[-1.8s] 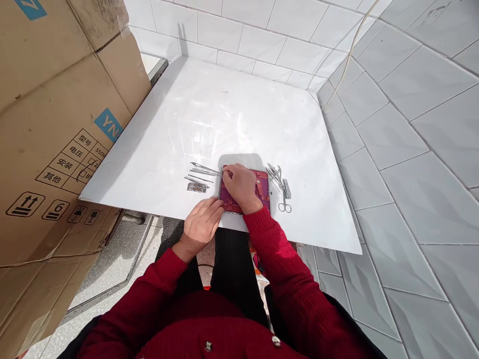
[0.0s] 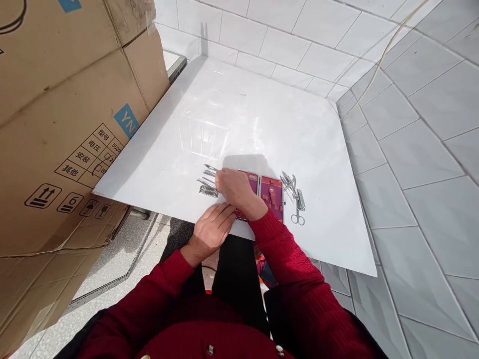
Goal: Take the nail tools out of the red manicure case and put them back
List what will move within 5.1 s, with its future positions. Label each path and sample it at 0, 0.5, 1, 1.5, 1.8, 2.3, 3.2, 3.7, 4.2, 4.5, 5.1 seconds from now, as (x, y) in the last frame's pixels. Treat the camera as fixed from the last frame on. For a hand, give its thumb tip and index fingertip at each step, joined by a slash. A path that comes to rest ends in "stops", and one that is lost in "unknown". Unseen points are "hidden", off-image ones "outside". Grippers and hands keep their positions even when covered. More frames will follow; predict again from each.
slim steel manicure pick: (210, 181) (211, 178) (210, 180) (209, 176) (211, 180) (209, 183) (238, 174) (240, 179) (239, 179) (238, 182) hidden
right hand: (221, 179)/(219, 185) (219, 181)/(218, 185) (221, 180)/(218, 184) (219, 179)/(217, 185) (220, 180)/(219, 184) (218, 180)/(214, 182) (240, 171)/(242, 162) (243, 171)/(243, 163) (248, 172)/(238, 171) (248, 174)/(237, 174) (238, 175)/(231, 176)

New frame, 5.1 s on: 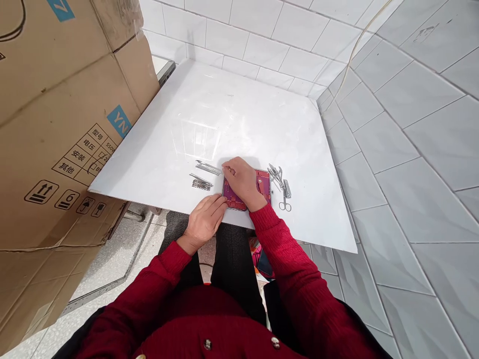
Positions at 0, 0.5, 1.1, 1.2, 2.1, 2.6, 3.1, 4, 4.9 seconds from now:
thin steel cuticle tool: (200, 178) (203, 178) (207, 176) (211, 170) (233, 173) stops
right hand: (227, 168)/(221, 170) (199, 174)/(200, 179) (206, 169)/(203, 173) (212, 166)/(209, 167) (237, 164)/(236, 160) (239, 164)/(232, 165) (237, 167)/(230, 168) (241, 164)/(238, 169) (212, 167)/(212, 175)

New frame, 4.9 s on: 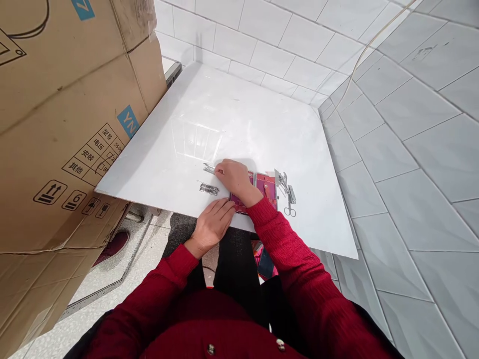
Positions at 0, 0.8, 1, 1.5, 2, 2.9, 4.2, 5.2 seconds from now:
steel cuticle pusher: hidden hidden hidden (213, 167) (212, 165) (241, 167) (238, 180) hidden
right hand: (220, 171)/(219, 178) (219, 168)/(219, 176) (219, 167)/(220, 176) (221, 166)/(219, 171) (218, 167)/(217, 170) (242, 166)/(240, 157) (247, 174)/(237, 173) (233, 167)/(229, 174)

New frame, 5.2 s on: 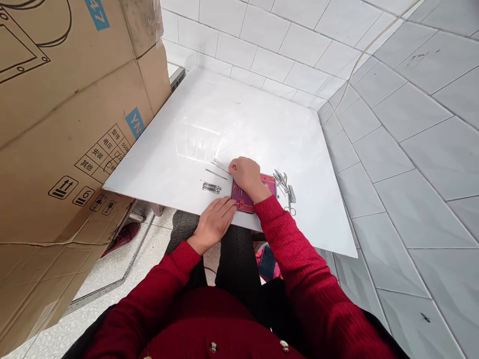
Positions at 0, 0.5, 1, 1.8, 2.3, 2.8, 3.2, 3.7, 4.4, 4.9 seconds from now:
slim steel nail cleaner: (222, 164) (218, 161) (220, 162) (245, 172) (243, 177) (242, 179) hidden hidden (243, 180) (243, 180)
short steel manicure tool: (213, 183) (213, 183) (213, 183) (213, 183) (213, 183) (213, 183) hidden hidden (246, 177) (246, 178)
right hand: (235, 167)/(231, 173) (227, 164)/(225, 171) (226, 165)/(223, 166) (247, 174)/(244, 164) (246, 173)/(243, 173) (247, 174)/(245, 180) (216, 178)/(216, 184) (205, 179)/(203, 178) (249, 168)/(248, 168) (247, 173)/(244, 173)

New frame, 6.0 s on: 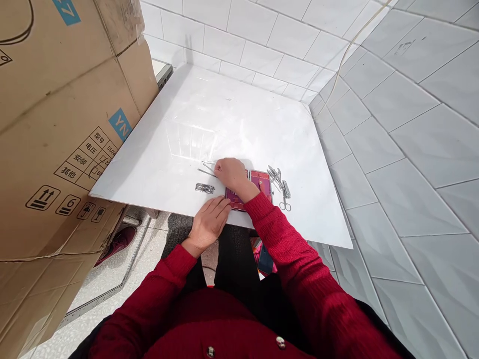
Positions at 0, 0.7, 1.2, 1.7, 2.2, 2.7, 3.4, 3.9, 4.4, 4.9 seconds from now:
flat steel nail file: (209, 167) (209, 171) (221, 168) (235, 164) (240, 166) (240, 164) (241, 172) (239, 172) (239, 177) (238, 177)
left hand: (227, 213)/(234, 207) (226, 214)/(235, 208) (226, 214)/(234, 208) (225, 212)/(235, 205) (226, 211)/(234, 205) (230, 210)/(235, 206) (251, 183)/(245, 186) (241, 194)/(240, 191) (233, 209)/(232, 205) (232, 209)/(232, 205)
right hand: (219, 170)/(218, 174) (212, 171)/(212, 174) (211, 175)/(210, 174) (236, 167)/(237, 168) (242, 166)/(246, 168) (241, 164)/(242, 165) (249, 177)/(241, 177) (245, 170)/(240, 160) (245, 169)/(242, 163) (244, 169)/(240, 164)

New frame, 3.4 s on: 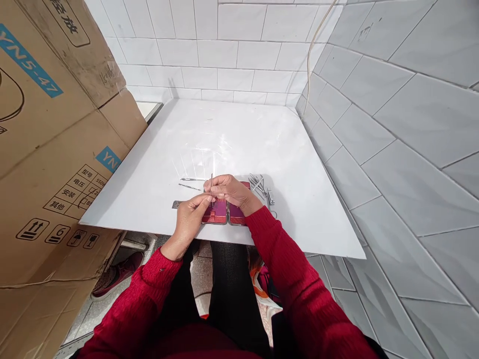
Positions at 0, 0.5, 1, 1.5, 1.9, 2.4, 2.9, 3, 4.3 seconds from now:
flat steel nail file: (211, 186) (212, 186) (221, 191) (220, 191) (220, 191) (218, 196) stops
left hand: (213, 196)/(215, 200) (209, 209)/(212, 205) (206, 224)/(208, 220) stops
right hand: (210, 190)/(207, 191) (210, 184)/(208, 175) (221, 182)/(219, 177) (221, 183)/(218, 178) (223, 182)/(218, 185) (223, 186)/(220, 191) (218, 195)/(218, 192) (218, 204)/(219, 201) (213, 208)/(220, 208)

